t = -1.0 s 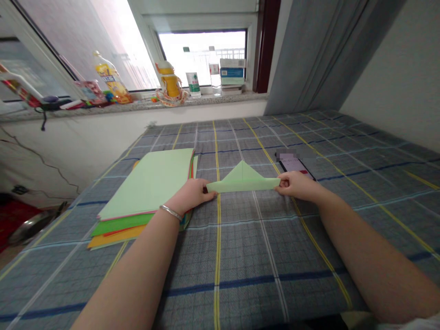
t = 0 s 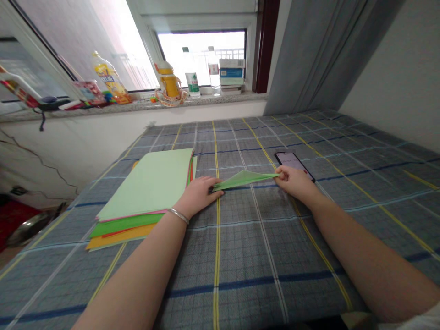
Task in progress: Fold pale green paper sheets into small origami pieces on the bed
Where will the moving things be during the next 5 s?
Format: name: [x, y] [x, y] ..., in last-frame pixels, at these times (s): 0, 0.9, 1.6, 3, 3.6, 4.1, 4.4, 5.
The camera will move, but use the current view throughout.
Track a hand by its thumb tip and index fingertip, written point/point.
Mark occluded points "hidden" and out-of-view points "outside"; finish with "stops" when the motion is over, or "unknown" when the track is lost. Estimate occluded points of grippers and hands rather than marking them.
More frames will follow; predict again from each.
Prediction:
folded pale green origami paper: [245, 179] [250, 184] [248, 185] [254, 179] [255, 179] [255, 179] [253, 180] [250, 183]
left hand: [222, 192]/[224, 184] [239, 205]/[236, 195] [227, 200]/[230, 194] [232, 201]/[241, 191] [233, 206]/[238, 206] [227, 206]/[234, 207] [231, 207]/[238, 208] [232, 206]/[235, 209]
right hand: [276, 180]/[276, 178] [260, 192]/[258, 192] [247, 207]/[241, 201] [244, 198]/[241, 198] [245, 199]/[240, 198] [245, 199]/[240, 199] [242, 202]/[243, 196] [254, 199]/[248, 188]

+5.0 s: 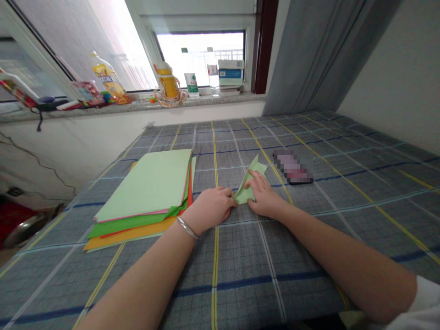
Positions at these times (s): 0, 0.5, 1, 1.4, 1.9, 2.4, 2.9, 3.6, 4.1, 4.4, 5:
folded pale green origami paper: [249, 183] [251, 181] [252, 184] [251, 186] [252, 184] [253, 178] [243, 203] [246, 197] [240, 185] [242, 192] [235, 192]
left hand: [230, 207]/[233, 209] [235, 205]/[242, 202] [239, 208]/[250, 197] [242, 199]/[239, 196] [238, 198]/[236, 197] [226, 184]/[226, 184] [236, 194]/[235, 189] [257, 216]/[248, 192] [234, 196]/[238, 192] [234, 195]/[243, 191] [230, 210]/[239, 191]
right hand: [252, 199]/[246, 188] [253, 191]/[250, 186] [259, 181]/[259, 171] [256, 187]/[258, 179] [255, 186]/[263, 170] [257, 179]/[262, 179] [252, 200]/[243, 201] [256, 193]/[249, 183] [254, 193]/[249, 195] [261, 188]/[250, 179] [265, 189]/[250, 184]

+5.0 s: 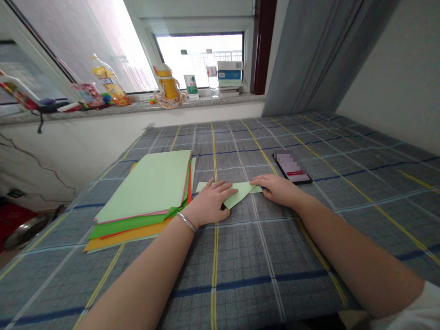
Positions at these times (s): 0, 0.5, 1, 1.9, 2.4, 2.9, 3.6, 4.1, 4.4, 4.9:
folded pale green origami paper: [234, 192] [226, 185] [225, 185] [226, 184] [226, 183] [226, 184] [233, 187] [230, 188] [228, 184] [236, 194]
left hand: [229, 210]/[239, 191] [232, 203]/[247, 196] [231, 204]/[246, 197] [246, 207]/[250, 199] [248, 205]/[255, 197] [244, 204]/[250, 200] [237, 194]/[238, 186] [225, 186]/[208, 175] unknown
right hand: [265, 190]/[249, 185] [256, 195]/[254, 197] [252, 191]/[256, 193] [263, 185]/[256, 185] [255, 193]/[254, 185] [262, 192]/[258, 186] [250, 192]/[254, 189] [249, 195]/[253, 190] [249, 195]/[255, 192] [258, 182]/[256, 183]

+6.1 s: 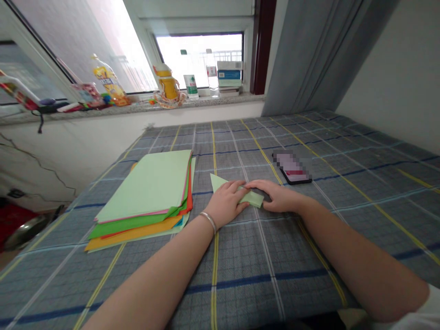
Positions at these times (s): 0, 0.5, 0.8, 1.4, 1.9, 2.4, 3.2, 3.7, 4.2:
folded pale green origami paper: [235, 191] [230, 187] [230, 187] [227, 185] [227, 186] [226, 185] [221, 183] stops
left hand: [249, 204]/[250, 190] [241, 197]/[244, 189] [243, 197]/[245, 189] [242, 194]/[240, 195] [237, 190]/[238, 191] [239, 191]/[243, 192] stops
right hand: [265, 203]/[245, 188] [258, 199]/[247, 192] [260, 198]/[245, 190] [256, 195]/[246, 190] [255, 188]/[251, 189] [258, 197]/[250, 193] [247, 192]/[252, 193] [248, 188]/[248, 181] [251, 188]/[250, 184]

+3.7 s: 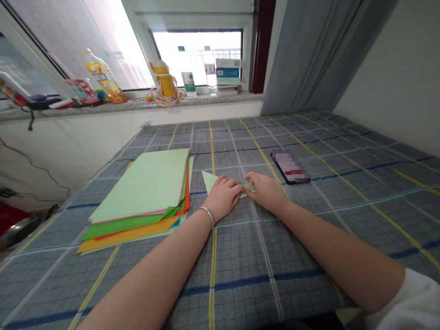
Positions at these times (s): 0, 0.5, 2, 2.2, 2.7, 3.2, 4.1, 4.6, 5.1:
folded pale green origami paper: [217, 182] [216, 182] [221, 184] [221, 184] [224, 184] [230, 188] [252, 155] [235, 176] [235, 176]
left hand: [239, 194]/[243, 193] [240, 194]/[244, 193] [243, 199]/[246, 200] [240, 200]/[243, 201] [233, 199]/[236, 203] [236, 198]/[245, 187] [231, 191]/[234, 170] [231, 187]/[232, 167] [237, 196]/[236, 179]
right hand: [246, 188]/[246, 181] [249, 187]/[249, 183] [251, 192]/[249, 185] [254, 192]/[250, 184] [261, 187]/[253, 187] [243, 197]/[254, 195] [262, 170]/[265, 171] [251, 196]/[245, 196] [249, 195]/[246, 197]

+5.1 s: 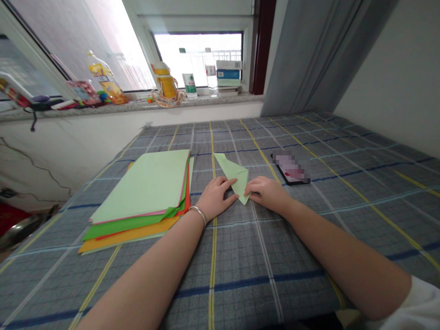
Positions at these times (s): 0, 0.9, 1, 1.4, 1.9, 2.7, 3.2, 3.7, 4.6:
folded pale green origami paper: [235, 177] [249, 179] [249, 179] [248, 179] [248, 179] [247, 182] [248, 182] [248, 182] [247, 187]
left hand: [237, 197]/[236, 180] [237, 198]/[243, 194] [241, 203]/[242, 195] [241, 205]/[240, 196] [240, 203]/[246, 202] [240, 207]/[243, 208] [240, 208]/[239, 210] [237, 208]/[238, 210] [241, 197]/[239, 186]
right hand: [249, 196]/[246, 198] [242, 201]/[246, 200] [242, 200]/[246, 200] [244, 198]/[250, 196] [250, 197]/[250, 192] [246, 202]/[246, 186] [250, 200]/[248, 179] [255, 197]/[249, 177] [256, 187]/[254, 170]

